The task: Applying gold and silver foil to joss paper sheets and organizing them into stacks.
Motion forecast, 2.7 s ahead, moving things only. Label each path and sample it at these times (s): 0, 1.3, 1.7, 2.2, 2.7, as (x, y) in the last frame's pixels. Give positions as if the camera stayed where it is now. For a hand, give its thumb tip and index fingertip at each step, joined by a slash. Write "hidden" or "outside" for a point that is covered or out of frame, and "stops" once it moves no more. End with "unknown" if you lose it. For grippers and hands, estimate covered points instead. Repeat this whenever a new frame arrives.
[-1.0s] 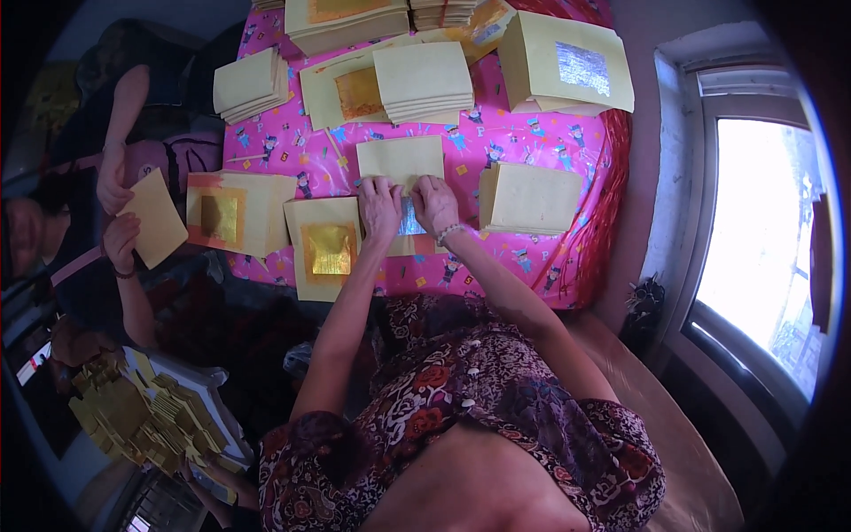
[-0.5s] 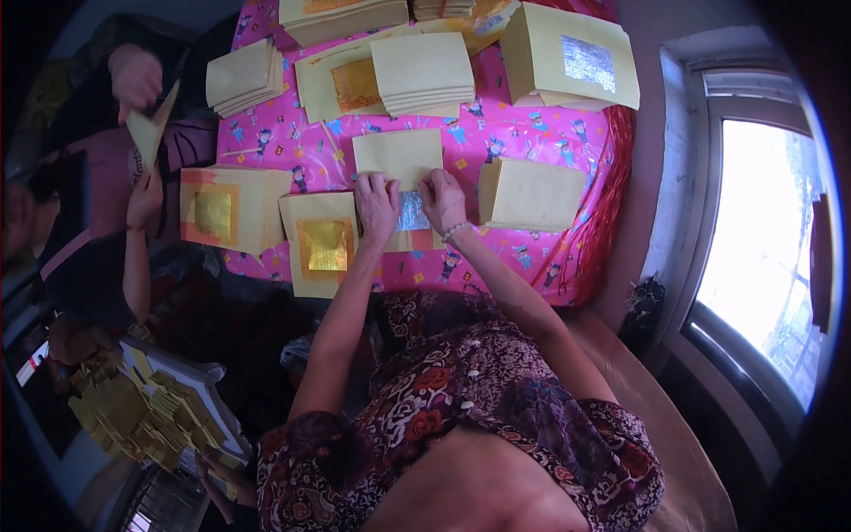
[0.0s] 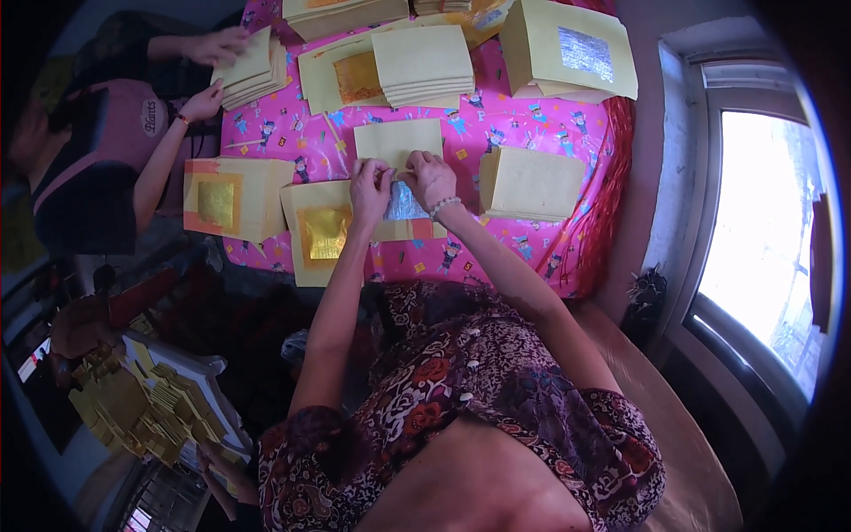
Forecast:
folded yellow joss paper sheet: (398, 149) (386, 142) (471, 142) (503, 164) (498, 172)
left hand: (391, 168)/(384, 167) (358, 160)/(337, 151) (435, 168)/(433, 143) (472, 170)/(464, 159) (471, 179)/(461, 171)
right hand: (403, 174)/(414, 167) (400, 174)/(412, 154) (510, 155)/(527, 139) (533, 172)/(548, 161) (525, 178)/(544, 162)

